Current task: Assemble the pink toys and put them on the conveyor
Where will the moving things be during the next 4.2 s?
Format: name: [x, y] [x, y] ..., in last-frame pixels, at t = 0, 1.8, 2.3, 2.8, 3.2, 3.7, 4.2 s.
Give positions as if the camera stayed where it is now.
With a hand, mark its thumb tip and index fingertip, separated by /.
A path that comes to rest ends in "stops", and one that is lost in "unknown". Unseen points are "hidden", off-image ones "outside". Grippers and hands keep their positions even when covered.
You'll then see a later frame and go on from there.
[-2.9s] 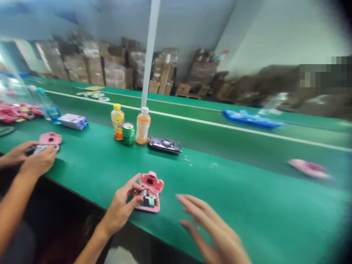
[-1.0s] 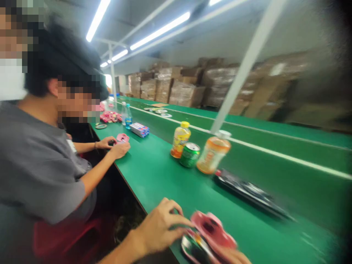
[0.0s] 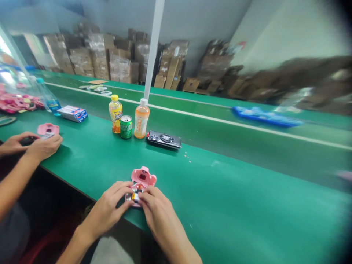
pink toy camera: [140, 187] hidden hidden [138, 192] [144, 186] [144, 185] [148, 182]
small silver battery: [134, 197] hidden hidden hidden [139, 193] [140, 189] [142, 186]
left hand: [132, 199]/[136, 193] outside outside [94, 152]/[99, 148] [128, 175]/[134, 169] [136, 176]/[138, 167] [133, 170]/[139, 169]

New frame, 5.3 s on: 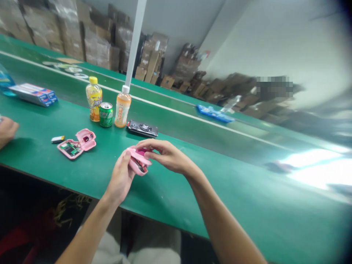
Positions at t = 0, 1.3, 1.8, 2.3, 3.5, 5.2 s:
pink toy camera: [139, 161] [143, 161] [176, 155] [187, 130] [202, 139] [202, 139]
pink toy camera: [77, 144] [77, 144] [77, 144] hidden [141, 177] [141, 177]
small silver battery: [58, 139] [58, 139] [58, 139] [58, 139] [121, 171] [118, 176]
left hand: [132, 147]/[136, 147] [139, 151]/[136, 147] unknown
right hand: [143, 153]/[137, 149] [154, 160]/[154, 159] [175, 156]/[180, 157] [177, 131]/[181, 128] [123, 178]/[120, 176] [104, 169]/[103, 170]

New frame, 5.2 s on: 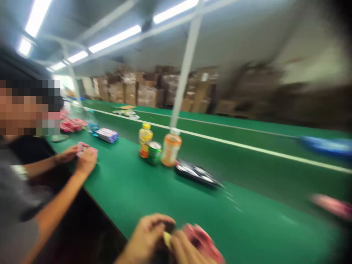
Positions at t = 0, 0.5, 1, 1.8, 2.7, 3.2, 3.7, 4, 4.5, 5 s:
pink toy camera: [201, 246] [201, 246] [201, 246] [185, 255] [185, 246] [184, 256] [185, 254] [181, 257] [176, 234] [189, 235]
small silver battery: [168, 239] [173, 241] [177, 243] [181, 256] [179, 262] outside outside outside hidden hidden

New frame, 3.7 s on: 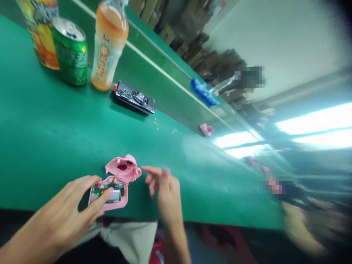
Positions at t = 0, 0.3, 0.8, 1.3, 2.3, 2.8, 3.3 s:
pink toy camera: [115, 183] [112, 195] [106, 205] [123, 175] [146, 171] [149, 175] [147, 201]
left hand: [92, 207]/[108, 196] [96, 207]/[116, 196] [89, 189]/[97, 148] [103, 165]/[111, 150] [136, 170]/[133, 154] [137, 168]/[140, 158] [139, 202]/[135, 171]
right hand: [158, 162]/[135, 170] [103, 178]/[134, 170] [126, 205]/[93, 187] [145, 168]/[137, 162] [156, 174]/[146, 162] [156, 185]/[163, 167] [151, 215]/[156, 199]

